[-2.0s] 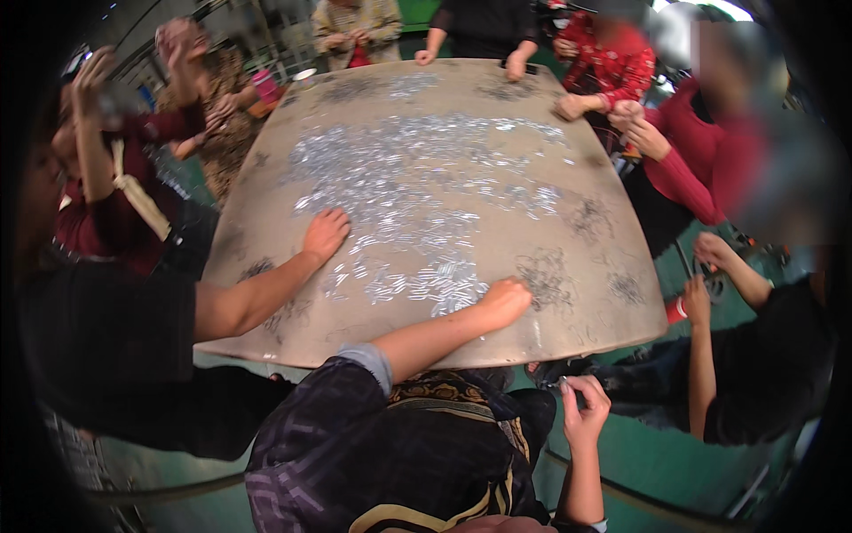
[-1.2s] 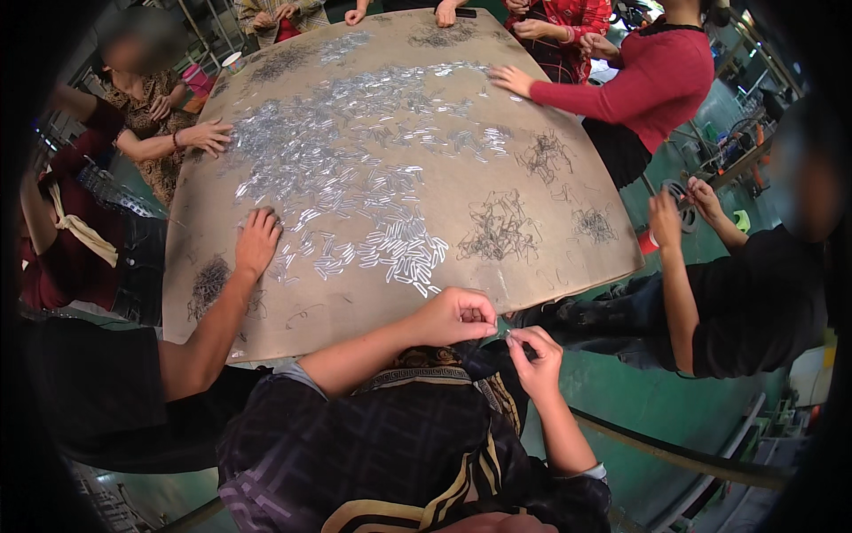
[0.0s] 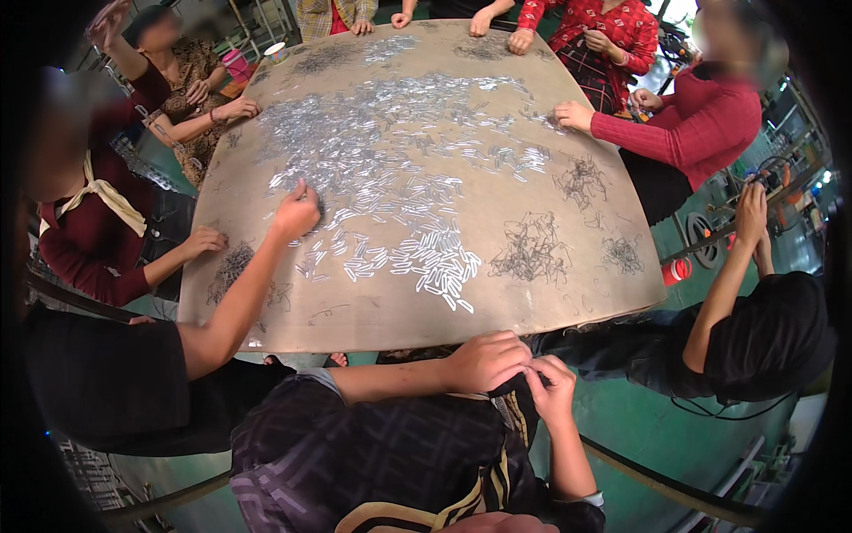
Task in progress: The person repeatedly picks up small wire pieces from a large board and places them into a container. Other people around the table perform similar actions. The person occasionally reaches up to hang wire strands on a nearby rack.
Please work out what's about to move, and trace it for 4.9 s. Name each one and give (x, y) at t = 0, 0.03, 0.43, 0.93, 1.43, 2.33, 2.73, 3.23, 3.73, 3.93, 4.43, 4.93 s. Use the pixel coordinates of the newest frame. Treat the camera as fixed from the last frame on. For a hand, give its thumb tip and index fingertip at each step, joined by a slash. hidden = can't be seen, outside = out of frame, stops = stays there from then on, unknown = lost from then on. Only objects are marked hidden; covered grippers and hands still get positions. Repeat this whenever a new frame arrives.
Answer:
chain of wire hooks and metal links: (528, 366) (529, 368) (520, 358) (521, 358) (531, 350) hidden hidden hidden (530, 339) stops
silver oval metal link: hidden hidden hidden hidden hidden (466, 303) (466, 304) (516, 304) (534, 335) stops
left hand: (521, 369)/(527, 362) (522, 370)/(527, 363) (513, 364)/(519, 360) (517, 361)/(522, 359) (515, 362)/(521, 359) (508, 372)/(513, 368) (508, 370)/(513, 365) (511, 366)/(513, 361) (518, 350)/(522, 344) (519, 351)/(521, 346) (521, 351)/(519, 345) (516, 341)/(518, 335)
right hand: (527, 370)/(529, 363) (527, 371)/(529, 364) (517, 366)/(517, 359) (520, 365)/(520, 356) (536, 352)/(536, 344) (470, 313)/(478, 302) (466, 308)/(471, 302) (515, 310)/(517, 304) (540, 336)/(541, 331) (540, 339)/(541, 335) stops

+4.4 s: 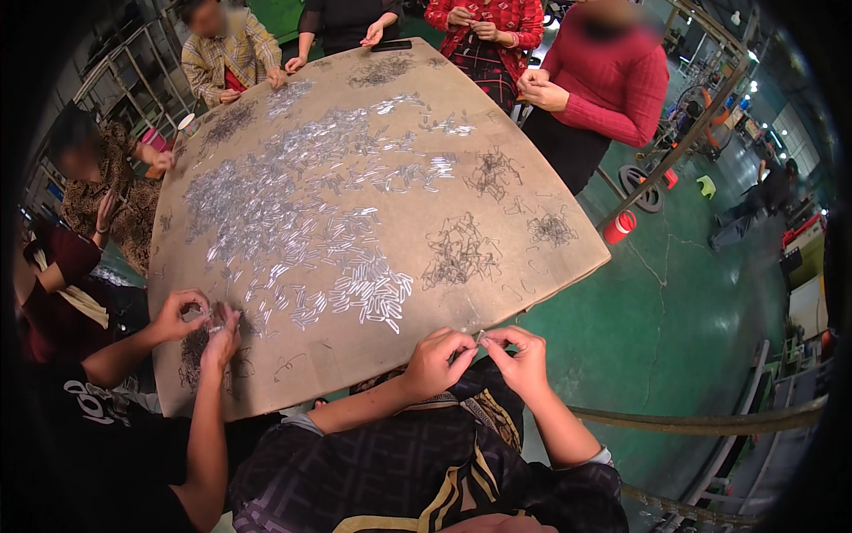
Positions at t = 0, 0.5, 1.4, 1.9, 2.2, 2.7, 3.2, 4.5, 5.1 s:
chain of wire hooks and metal links: (479, 341) (477, 341) (476, 345) (472, 345) (473, 347) (470, 347) (469, 349) (472, 355) (472, 357)
thin dark wire hook: hidden hidden hidden hidden hidden (454, 324) (466, 342) hidden hidden
left hand: (473, 352)/(468, 347) (465, 344)/(465, 338) (439, 278)/(438, 276) (433, 281)/(434, 276) (430, 287)/(429, 283) (447, 325)/(447, 322) (464, 350)/(461, 348) (467, 359)/(466, 353) (466, 365)/(463, 359)
right hand: (485, 343)/(486, 335) (484, 340)/(487, 336) (480, 347)/(482, 341) (476, 347)/(479, 343) (476, 349)/(478, 343) (474, 350)/(475, 345) (474, 352)/(475, 347) (475, 361)/(476, 354) (476, 338)/(474, 334)

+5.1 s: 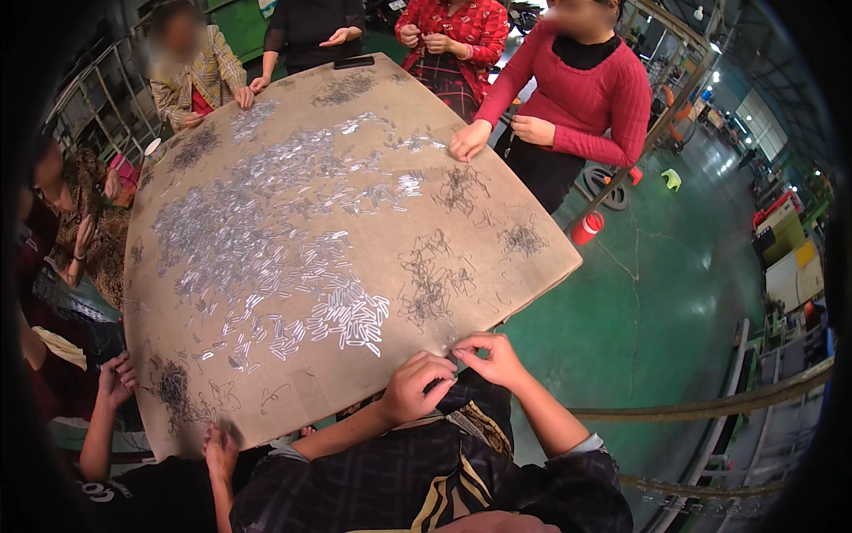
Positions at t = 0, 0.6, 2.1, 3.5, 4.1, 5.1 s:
silver oval metal link: hidden hidden (394, 298) (463, 365) (464, 366) (456, 367)
left hand: (450, 382)/(447, 376) (453, 387)/(452, 381) (453, 387)/(450, 383) (453, 382)/(450, 373) (422, 316)/(421, 313) (417, 315)/(412, 312)
right hand: (456, 354)/(454, 349) (419, 316)/(418, 311) (398, 303)/(396, 296) (467, 368)/(469, 362) (468, 369)/(468, 364) (460, 372)/(461, 367)

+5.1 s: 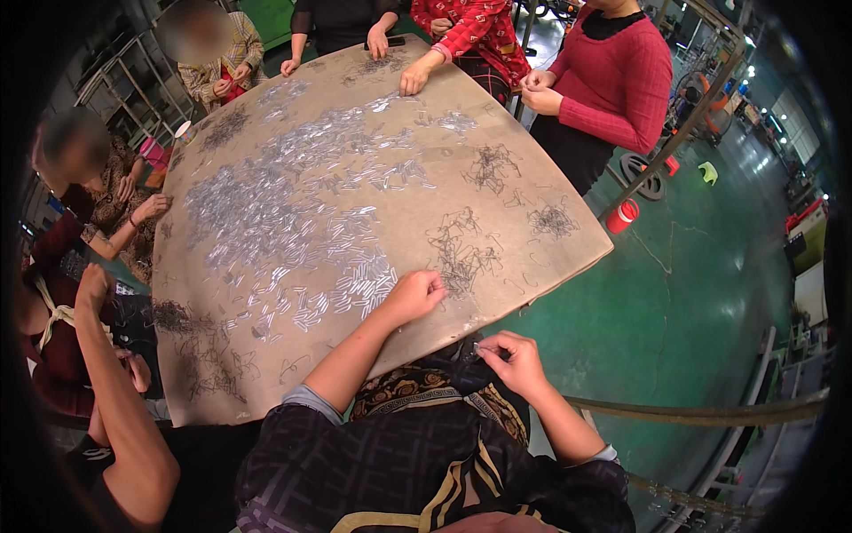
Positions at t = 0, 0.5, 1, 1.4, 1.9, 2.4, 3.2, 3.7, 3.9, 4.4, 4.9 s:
silver oval metal link: hidden hidden hidden hidden (411, 285) (410, 290) (482, 336) (483, 341) (484, 341) (484, 337) (475, 339)
left hand: (442, 292)/(438, 289) (437, 291)/(437, 289) (465, 345)/(464, 342) (469, 351)/(471, 345) (473, 367)/(473, 362) (469, 370)/(469, 365) (476, 353)/(473, 348) (466, 344)/(463, 336) (437, 308)/(434, 304) (434, 303)/(431, 302) (432, 300)/(436, 285)
right hand: (480, 352)/(482, 347) (480, 351)/(481, 346) (478, 351)/(479, 346) (485, 354)/(485, 348) (431, 300)/(430, 288) (420, 289)/(415, 286) (489, 340)/(488, 332) (489, 346)/(488, 339) (490, 346)/(489, 340) (488, 344)/(487, 337) (480, 347)/(480, 341)

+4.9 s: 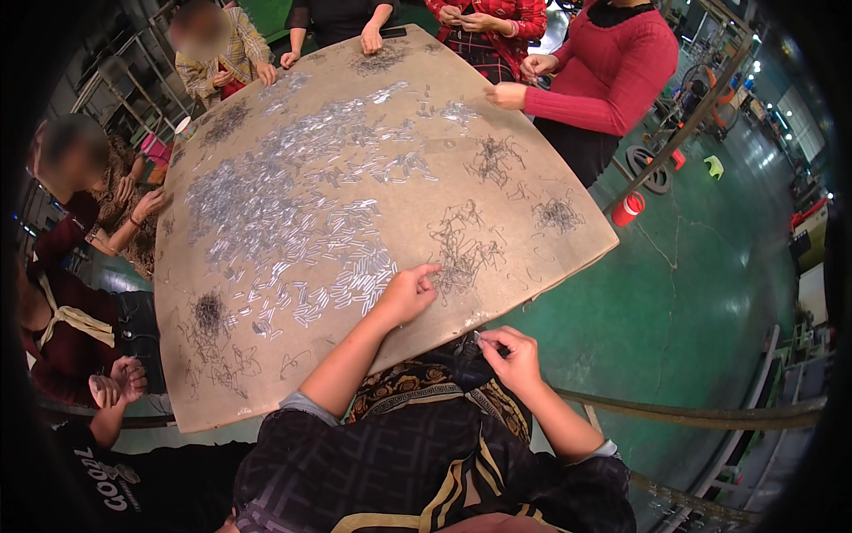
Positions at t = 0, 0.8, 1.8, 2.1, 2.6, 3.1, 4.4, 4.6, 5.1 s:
silver oval metal link: hidden hidden hidden hidden (411, 297) (419, 288) (481, 330) (487, 329) hidden
left hand: (433, 295)/(438, 279) (458, 332)/(464, 331) (470, 359)/(474, 355) (474, 369)/(476, 363) (481, 364)/(483, 357) (479, 366)/(481, 360) (475, 345)/(474, 340) (459, 321)/(459, 317) (443, 305)/(438, 300)
right hand: (482, 344)/(482, 337) (480, 345)/(480, 339) (482, 332)/(482, 330) (425, 310)/(423, 296) (420, 302)/(417, 292) (427, 293)/(422, 288) (488, 335)/(487, 329) (491, 335)/(491, 330) (495, 330)/(495, 326)

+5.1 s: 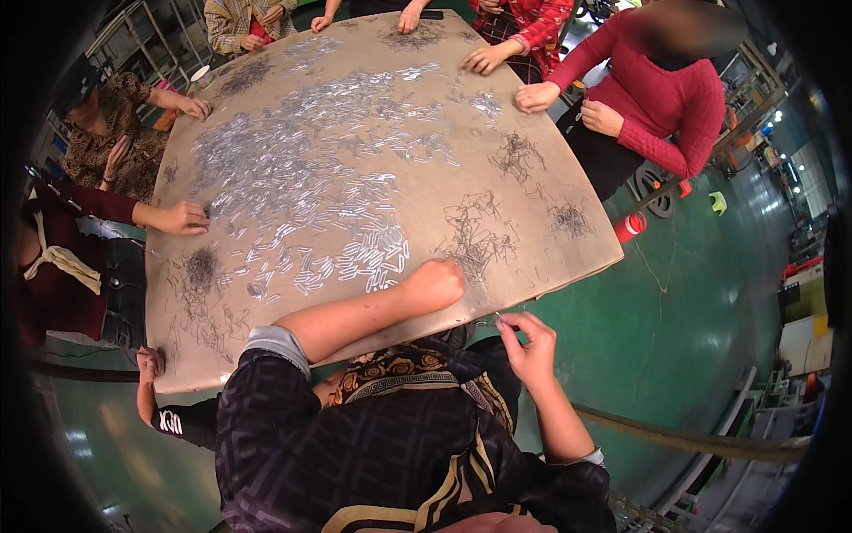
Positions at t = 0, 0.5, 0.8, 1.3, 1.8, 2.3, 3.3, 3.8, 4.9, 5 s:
chain of wire hooks and metal links: (491, 320) (490, 323) (489, 324) (479, 323) (476, 327) (472, 326) hidden hidden hidden hidden
thin dark wire hook: hidden hidden (453, 260) (472, 314) (477, 320) hidden hidden hidden hidden hidden
left hand: (449, 291)/(444, 286) (450, 275)/(461, 264) (442, 272)/(448, 261) (465, 313)/(468, 309) (472, 315)/(471, 314) (471, 325)/(468, 321) (472, 355)/(472, 351) (468, 354)/(468, 350) (476, 354)/(476, 349) (478, 352)/(477, 346)
right hand: (502, 324)/(502, 319) (500, 327)/(499, 323) (497, 326)/(498, 322) (487, 328)/(489, 324) (482, 334)/(484, 328) (472, 334)/(479, 330) (427, 312)/(413, 294) (413, 310)/(397, 299) (461, 290)/(459, 281) (468, 291)/(468, 282)

